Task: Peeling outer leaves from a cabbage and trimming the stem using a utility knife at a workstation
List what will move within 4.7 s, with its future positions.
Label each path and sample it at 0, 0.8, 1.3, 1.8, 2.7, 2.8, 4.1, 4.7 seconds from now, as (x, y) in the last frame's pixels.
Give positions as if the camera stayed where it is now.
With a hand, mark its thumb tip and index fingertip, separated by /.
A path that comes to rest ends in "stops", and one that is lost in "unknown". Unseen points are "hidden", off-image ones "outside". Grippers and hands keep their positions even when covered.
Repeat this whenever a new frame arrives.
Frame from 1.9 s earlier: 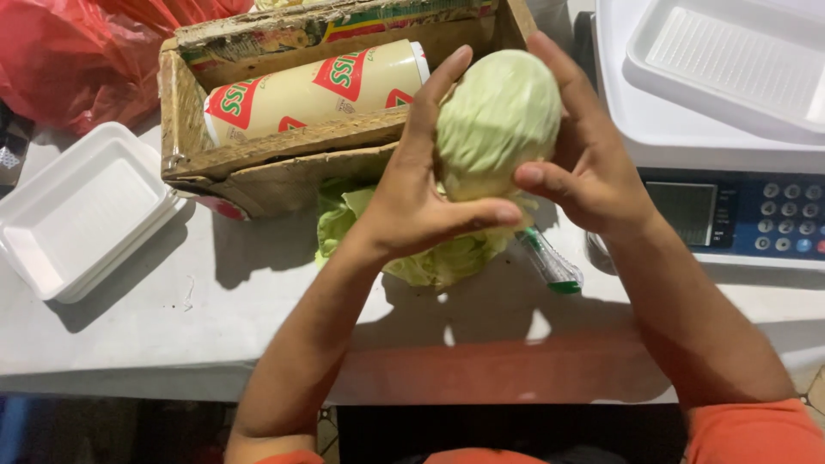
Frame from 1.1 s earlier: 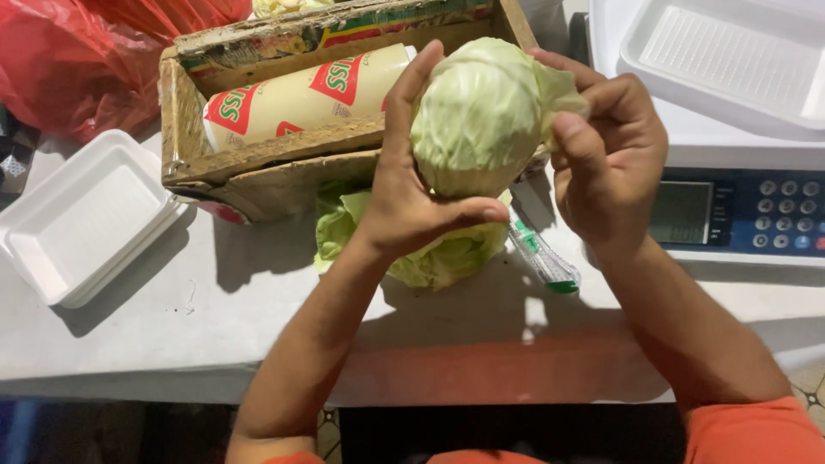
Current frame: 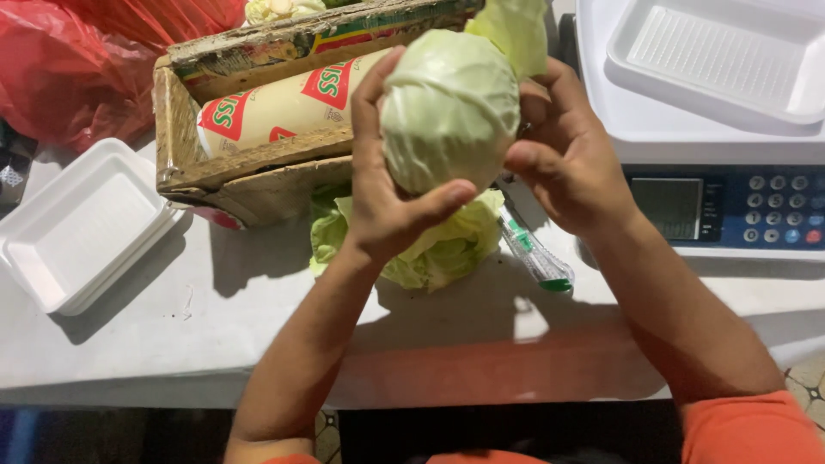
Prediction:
pale green cabbage head: (449, 112) (462, 124) (467, 127) (450, 115) (426, 106) (439, 111) (480, 138) (479, 146)
outer cabbage leaf: (516, 31) (526, 38) (522, 52) (509, 31) (507, 64) (514, 55) (571, 66) (565, 103)
left hand: (466, 189)/(394, 54) (494, 204)/(408, 64) (502, 205)/(416, 71) (481, 188)/(394, 55) (434, 164)/(378, 53) (434, 166)/(394, 58) (481, 187)/(454, 85) (481, 191)/(455, 89)
right hand: (517, 154)/(510, 62) (520, 158)/(516, 74) (523, 163)/(503, 73) (511, 153)/(499, 59) (535, 119)/(547, 109) (544, 99)/(545, 95) (588, 59)/(584, 65) (523, 157)/(533, 91)

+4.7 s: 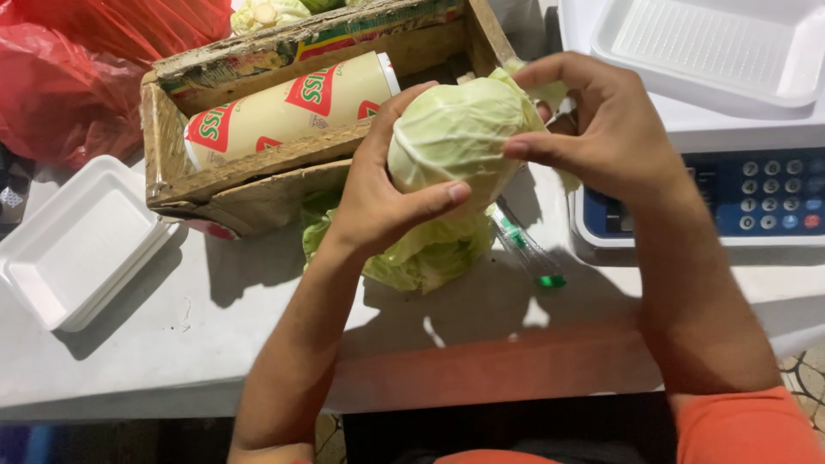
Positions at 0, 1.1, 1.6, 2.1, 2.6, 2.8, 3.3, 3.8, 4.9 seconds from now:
pale green cabbage head: (462, 144) (465, 150) (448, 129) (449, 125) (430, 122) (443, 115) (439, 118) (449, 124) (457, 134)
outer cabbage leaf: (547, 97) (555, 105) (550, 75) (529, 74) (536, 75) (557, 71) (561, 79) (550, 90) (584, 82)
left hand: (463, 190)/(434, 89) (441, 215)/(436, 80) (424, 184)/(416, 82) (449, 186)/(406, 67) (390, 174)/(403, 80) (396, 170)/(398, 65) (464, 169)/(380, 63) (490, 182)/(381, 75) (491, 199)/(391, 77)
right hand: (508, 154)/(515, 86) (542, 72)/(543, 104) (529, 125)/(540, 65) (513, 140)/(511, 69) (516, 104)/(498, 116) (535, 98)/(509, 62) (512, 112)/(522, 97) (519, 100)/(513, 114) (531, 95)/(529, 92)

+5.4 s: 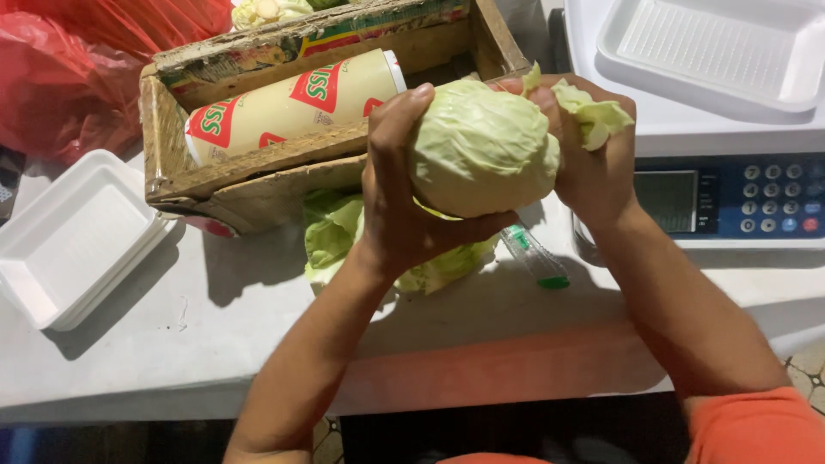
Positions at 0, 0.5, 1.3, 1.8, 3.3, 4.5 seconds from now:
pale green cabbage head: (482, 147) (440, 124) (364, 94) (345, 94) (376, 92) (427, 117)
clear and green utility knife: (531, 253) (531, 253) (531, 253) hidden (531, 134) (504, 143)
outer cabbage leaf: (588, 111) (590, 73) (476, 267) stops
left hand: (515, 209)/(422, 103) (425, 202)/(367, 79) (281, 99)/(382, 53) (249, 111)/(369, 49) (290, 98)/(386, 59) (387, 115)/(416, 85)
right hand: (540, 91)/(508, 102) (530, 76)/(514, 99) (502, 193)/(507, 199) (513, 218)/(497, 170) (527, 137)/(523, 101) (498, 161)/(488, 61)

